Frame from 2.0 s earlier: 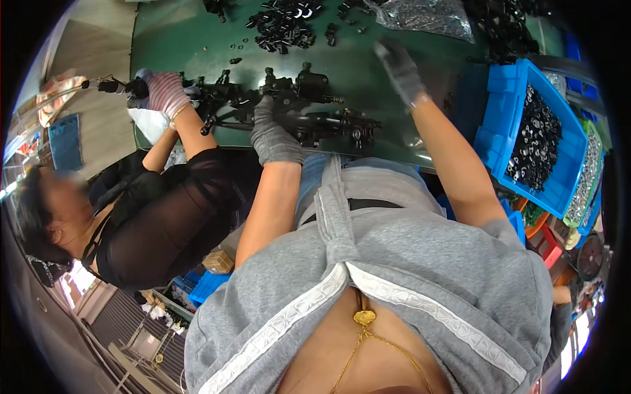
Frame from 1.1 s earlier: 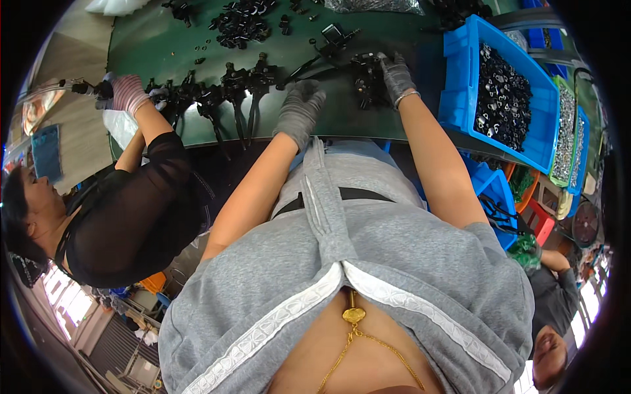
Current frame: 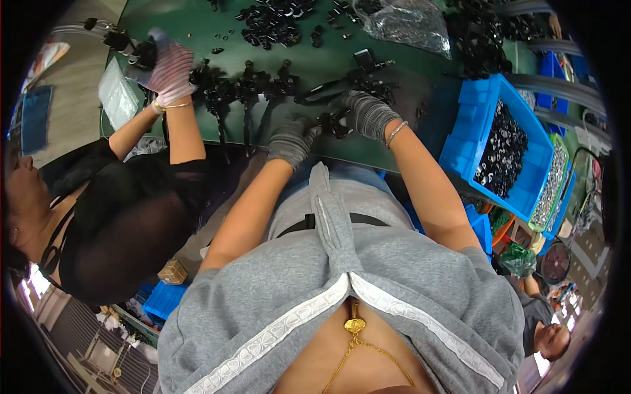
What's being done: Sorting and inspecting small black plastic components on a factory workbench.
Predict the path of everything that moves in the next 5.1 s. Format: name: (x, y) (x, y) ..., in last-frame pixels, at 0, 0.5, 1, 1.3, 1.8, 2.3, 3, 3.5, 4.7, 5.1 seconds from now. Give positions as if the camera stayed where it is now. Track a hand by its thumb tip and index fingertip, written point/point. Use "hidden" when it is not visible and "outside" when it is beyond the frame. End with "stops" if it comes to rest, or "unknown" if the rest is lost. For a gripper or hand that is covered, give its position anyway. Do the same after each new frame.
black brake lever assembly: (332, 122) (337, 121) (350, 109) (350, 110) (345, 102) stops
left hand: (321, 132)/(311, 124) (331, 129)/(334, 109) (348, 120)/(341, 95) (352, 116)/(346, 93) (350, 109)/(346, 92) (345, 107)/(339, 88) (346, 110)/(339, 91) (346, 109)/(338, 90) (341, 103)/(337, 87) (342, 104)/(336, 87)
right hand: (345, 121)/(335, 105) (318, 44)/(322, 34) (365, 97)/(365, 104) (361, 99)/(356, 106) (377, 99)/(383, 99) (420, 111)/(423, 109) (385, 94)/(387, 86) (355, 101)/(356, 91) stops

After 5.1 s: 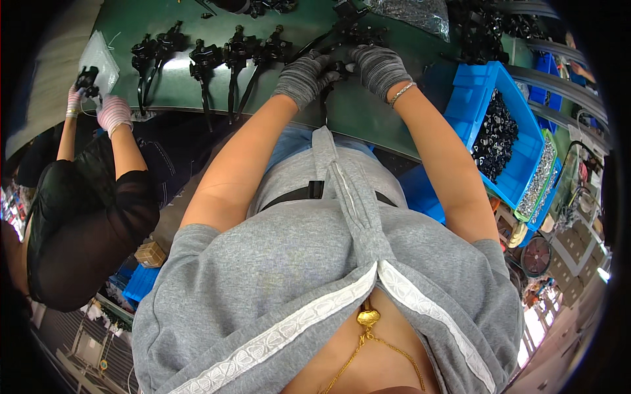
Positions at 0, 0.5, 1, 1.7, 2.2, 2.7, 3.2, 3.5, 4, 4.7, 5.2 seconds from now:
black brake lever assembly: (363, 34) (363, 34) (363, 34) (363, 34) (363, 34) (363, 34) (363, 34) (363, 34) (363, 34) (363, 34) (377, 34)
left hand: (334, 75)/(329, 58) (333, 75)/(332, 60) (332, 77)/(331, 61) (329, 77)/(326, 61) (331, 77)/(328, 60) (331, 77)/(328, 60) (333, 77)/(332, 61) (330, 78)/(328, 63) (328, 76)/(330, 63) (332, 79)/(330, 65) (321, 79)/(318, 68)
right hand: (350, 67)/(353, 60) (353, 70)/(351, 63) (340, 61)/(353, 64) (405, 70)/(415, 71) (423, 86)/(427, 85) (334, 67)/(332, 60) (333, 71)/(333, 62) (337, 66)/(336, 59) (336, 72)/(334, 65) (333, 67)/(337, 65) (383, 43)/(396, 30)

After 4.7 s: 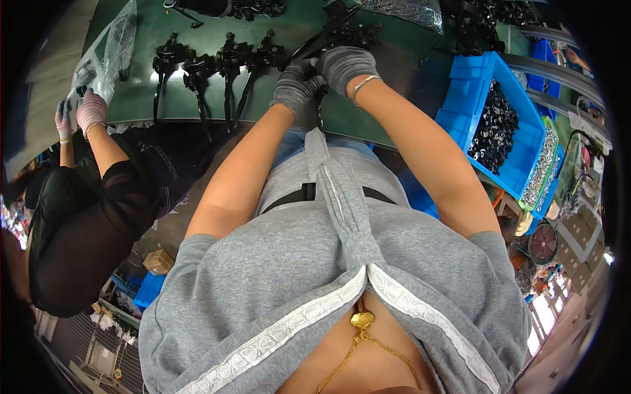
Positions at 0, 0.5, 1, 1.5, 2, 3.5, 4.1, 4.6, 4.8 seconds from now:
black brake lever assembly: (318, 77) (321, 73) (294, 71) (305, 75) (278, 73) stops
black brake lever assembly: (355, 35) (368, 30) (377, 62) (348, 78) (348, 78) (332, 81) stops
black brake lever assembly: (337, 14) (337, 14) (337, 14) (337, 14) (382, 9) (363, 81) stops
small black clamp: hidden hidden hidden hidden hidden hidden outside (315, 24) (327, 41)
left hand: (326, 80)/(323, 65) (314, 81)/(311, 69) (284, 71)/(283, 63) (306, 90)/(302, 61) (281, 84)/(274, 59) (335, 95)/(333, 77) (339, 103)/(333, 84) stops
right hand: (325, 68)/(330, 65) (375, 38)/(387, 23) (384, 66)/(387, 53) (345, 34)/(354, 13) outside (370, 39)/(373, 30) (311, 5)/(310, 4) (327, 31)/(319, 19) (331, 42)/(329, 34)

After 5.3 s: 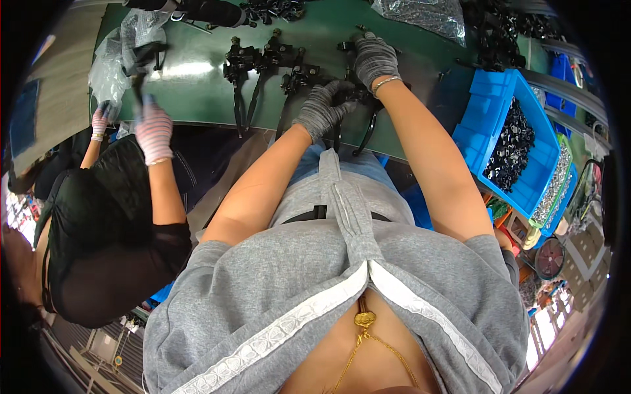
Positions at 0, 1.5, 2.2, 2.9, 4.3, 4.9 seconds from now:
left hand: (353, 108)/(350, 89) (352, 95)/(351, 81) stops
right hand: (352, 53)/(357, 39) (427, 97)/(433, 96) (367, 91)/(362, 82) (363, 90)/(373, 87) (370, 90)/(370, 82) (369, 91)/(372, 82)

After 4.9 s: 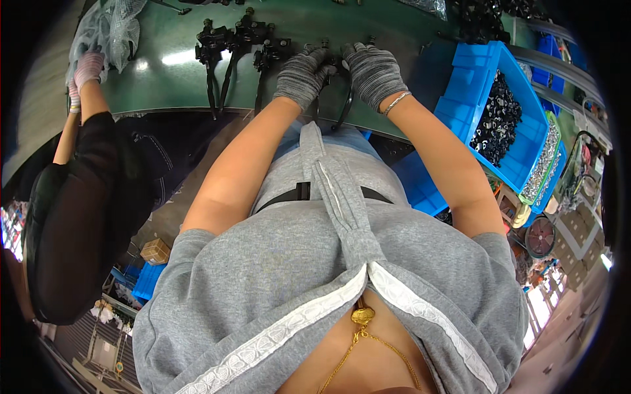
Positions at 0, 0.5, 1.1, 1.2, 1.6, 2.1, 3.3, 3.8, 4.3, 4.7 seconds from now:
right hand: (347, 64)/(350, 56) (346, 60)/(354, 63) (411, 47)/(412, 41) (383, 45)/(382, 37) (337, 61)/(333, 51) (333, 63)/(332, 54) (337, 63)/(334, 55) (329, 59)/(333, 47) (324, 57)/(336, 56) (328, 66)/(339, 63)

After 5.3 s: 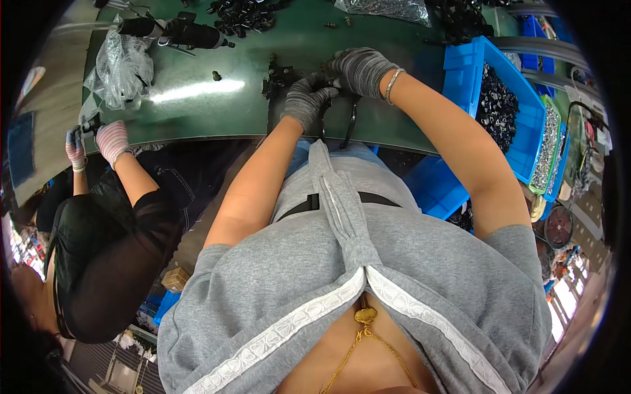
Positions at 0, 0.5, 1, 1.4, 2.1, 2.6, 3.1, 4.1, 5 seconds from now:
black brake lever assembly: (279, 80) (279, 80) (279, 80) (217, 75) (208, 77) stops
black brake lever assembly: (326, 83) (322, 86) (310, 80) (263, 71) (251, 72) stops
black brake lever assembly: hidden (367, 78) (365, 70) (332, 73) (291, 66) (309, 72) stops
left hand: (339, 93)/(331, 78) (335, 92)/(331, 78) (314, 88)/(304, 77) (263, 76)/(256, 65) (294, 89)/(289, 66) (309, 84)/(306, 67) (306, 86)/(302, 71) (312, 83)/(306, 70) (313, 83)/(309, 68)
right hand: (339, 78)/(333, 69) (335, 89)/(335, 85) (357, 83)/(367, 60) (318, 88)/(329, 62) outside (352, 86)/(350, 76) (325, 78)/(323, 68) (411, 47)/(409, 42) (333, 75)/(327, 70)

